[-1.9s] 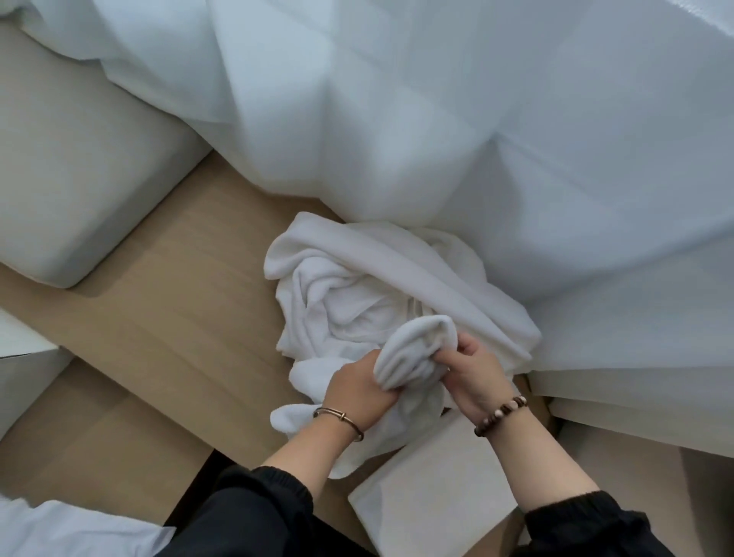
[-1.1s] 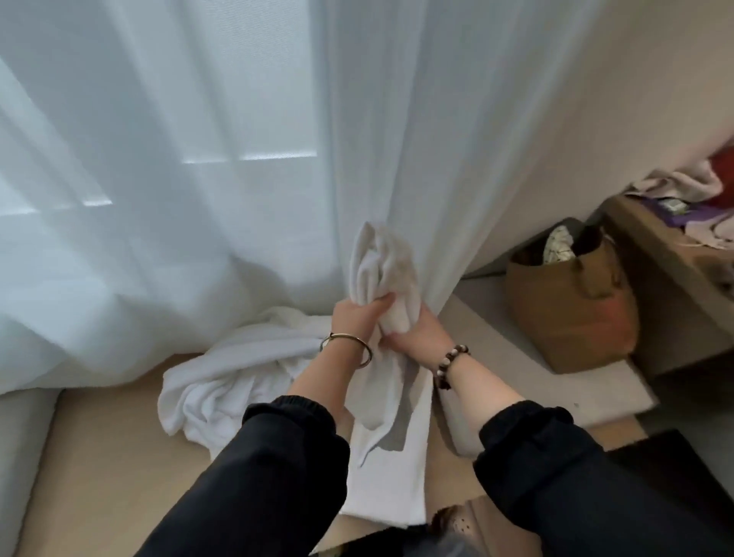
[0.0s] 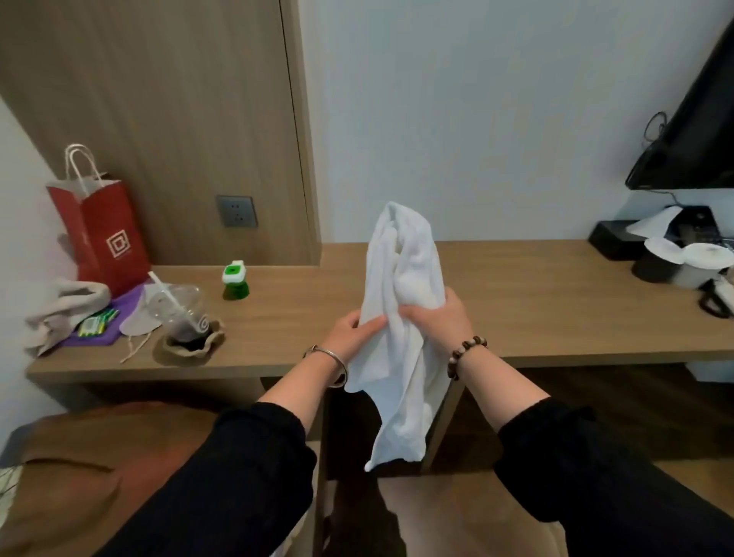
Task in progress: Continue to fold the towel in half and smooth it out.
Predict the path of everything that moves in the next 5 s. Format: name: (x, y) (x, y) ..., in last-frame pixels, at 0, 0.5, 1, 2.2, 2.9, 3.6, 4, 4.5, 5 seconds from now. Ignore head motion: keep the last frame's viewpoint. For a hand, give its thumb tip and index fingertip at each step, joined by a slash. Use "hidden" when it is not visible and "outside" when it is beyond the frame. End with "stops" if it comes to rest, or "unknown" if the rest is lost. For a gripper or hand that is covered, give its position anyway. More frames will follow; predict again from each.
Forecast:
white hand towel: (400, 333) (474, 267) (492, 256) (494, 312) (490, 310) (500, 324) (497, 318) (505, 309) (513, 310)
left hand: (386, 321)/(384, 315) (445, 253)/(443, 258) (437, 250)/(434, 224) (471, 333)/(456, 332) (451, 313)/(444, 307) (447, 327)/(449, 325) (445, 327)/(451, 325) (440, 323)/(451, 308) (457, 318)/(449, 310)
right hand: (398, 306)/(421, 290) (496, 250)/(493, 243) (548, 258)/(532, 254) (492, 321)/(484, 307) (494, 305)/(486, 300) (504, 314)/(524, 318) (515, 292)/(510, 295) (515, 280)/(514, 285) (471, 323)/(465, 300)

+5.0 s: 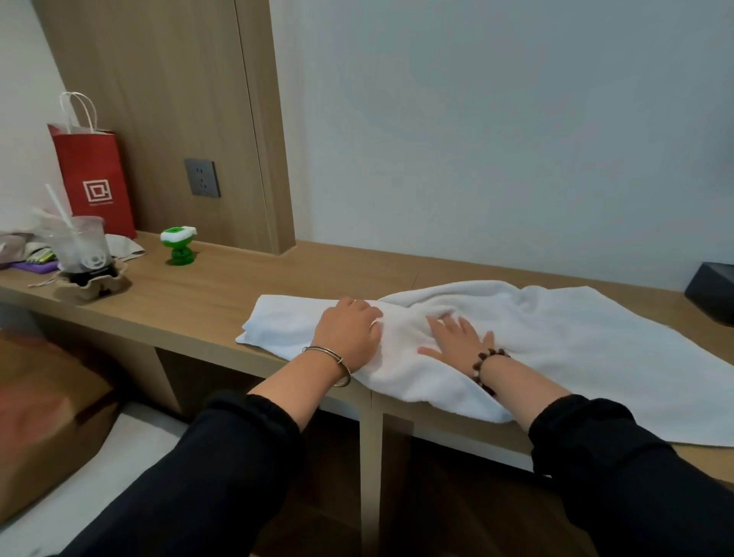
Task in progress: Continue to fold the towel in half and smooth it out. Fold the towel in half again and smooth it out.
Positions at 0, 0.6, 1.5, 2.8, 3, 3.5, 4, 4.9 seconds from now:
white hand towel: (487, 339) (449, 356) (435, 351) (454, 344) (457, 347) (455, 349) (452, 348) (451, 343)
left hand: (377, 318)/(378, 311) (359, 339)/(356, 315) (360, 342)/(357, 322) (300, 311)/(296, 303) (332, 315)/(330, 321) (337, 326)/(323, 324) (296, 289)/(285, 290) (336, 313)/(324, 295)
right hand: (417, 345)/(427, 316) (390, 294)/(385, 292) (366, 306)/(364, 299) (374, 326)/(383, 306) (376, 324)/(383, 306) (378, 323)/(384, 307) (380, 323)/(387, 308) (375, 320)/(383, 301)

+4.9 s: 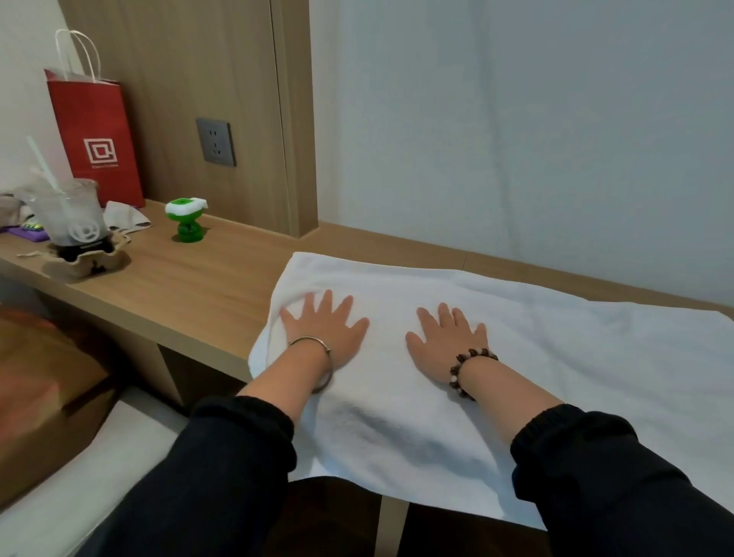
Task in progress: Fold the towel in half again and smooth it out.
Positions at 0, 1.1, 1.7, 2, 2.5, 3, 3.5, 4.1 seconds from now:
white hand towel: (505, 368) (535, 398) (526, 393) (530, 391) (522, 379) (498, 370) (492, 365) (604, 398)
left hand: (363, 317)/(348, 292) (474, 348)/(463, 317) (474, 348)/(464, 317) (472, 345)/(462, 315) (458, 319)/(457, 301) (329, 352)/(336, 325) (249, 356)/(237, 380) (547, 372)/(528, 388)
right hand: (410, 331)/(419, 306) (536, 298)/(539, 295) (504, 284)/(516, 270) (552, 298)/(572, 289) (512, 322)/(521, 303) (393, 353)/(399, 326) (398, 351)/(404, 324) (625, 329)/(627, 317)

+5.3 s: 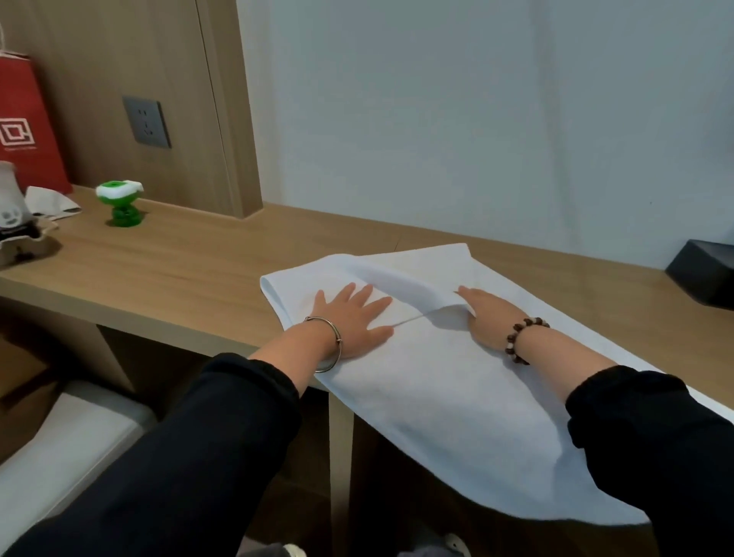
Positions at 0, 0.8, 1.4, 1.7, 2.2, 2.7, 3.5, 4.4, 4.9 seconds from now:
white hand towel: (453, 362) (418, 332) (436, 341) (436, 331) (436, 318) (437, 321) (456, 340) (442, 291) (449, 304)
left hand: (388, 326)/(387, 294) (332, 224)/(349, 209) (359, 319)/(378, 293) (352, 298)/(375, 278) (368, 266)/(367, 271) (336, 263)/(333, 253) (302, 308)/(319, 293) (394, 320)/(376, 315) (355, 292)/(377, 292)
right hand: (472, 312)/(454, 286) (500, 242)/(490, 231) (508, 326)/(490, 304) (496, 321)/(489, 313) (493, 299)/(482, 281) (533, 297)/(546, 281) (635, 316)/(617, 306) (491, 342)/(498, 306) (559, 319)/(517, 292)

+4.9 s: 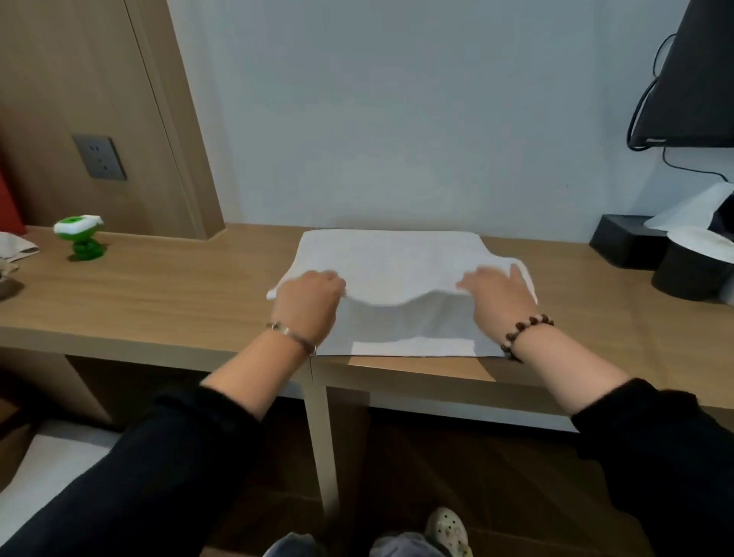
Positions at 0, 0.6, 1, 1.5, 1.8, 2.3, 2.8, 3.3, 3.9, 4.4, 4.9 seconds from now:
left hand: (314, 289)/(335, 287) (324, 339)/(340, 317) (303, 342)/(322, 321) (316, 367)/(322, 360) (311, 355)/(316, 355) (300, 378)/(306, 378) (337, 326)/(332, 331) (374, 328)/(368, 303) (372, 326)/(366, 301) (385, 346)/(383, 332) (381, 337)/(379, 342)
right hand: (491, 291)/(457, 273) (459, 341)/(439, 318) (486, 343)/(446, 316) (387, 353)/(378, 340) (383, 349)/(383, 345) (392, 340)/(386, 348) (391, 348)/(383, 348) (522, 321)/(538, 351) (525, 335)/(542, 349) (520, 338)/(532, 354) (534, 337)/(533, 348)

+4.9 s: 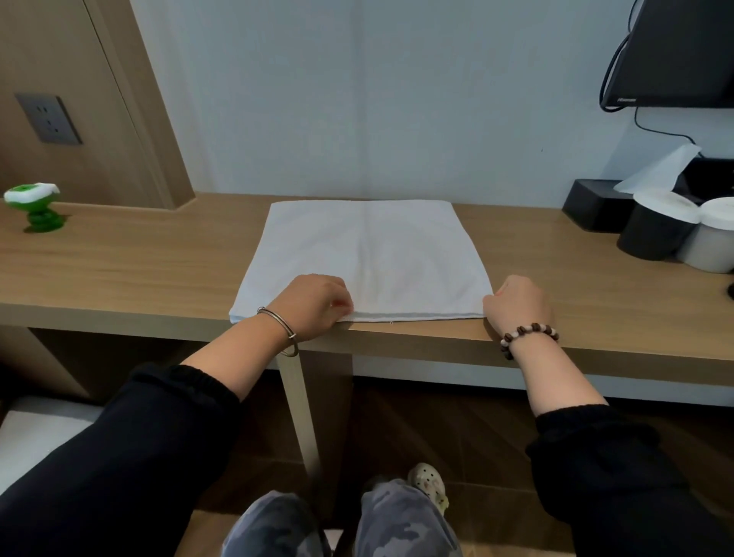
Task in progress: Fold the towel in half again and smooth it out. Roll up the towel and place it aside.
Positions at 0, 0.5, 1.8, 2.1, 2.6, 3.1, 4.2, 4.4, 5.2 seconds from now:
white hand towel: (364, 257) (362, 259) (375, 268) (374, 276) (371, 285) (385, 269) (373, 281) (373, 289) (380, 286)
left hand: (351, 301)/(350, 306) (348, 317)/(332, 324) (343, 283)/(338, 260) (312, 273)/(320, 254) (351, 283)/(343, 260) (355, 252)/(351, 225) (357, 274)/(350, 254) (359, 274)/(352, 254) (361, 272)/(358, 252)
right hand: (501, 298)/(500, 309) (498, 302)/(501, 294) (418, 260)/(420, 245) (416, 264)/(438, 270) (421, 267)/(421, 251) (449, 272)/(467, 267) (401, 289)/(397, 270) (480, 258)/(487, 245) (450, 263)/(447, 265)

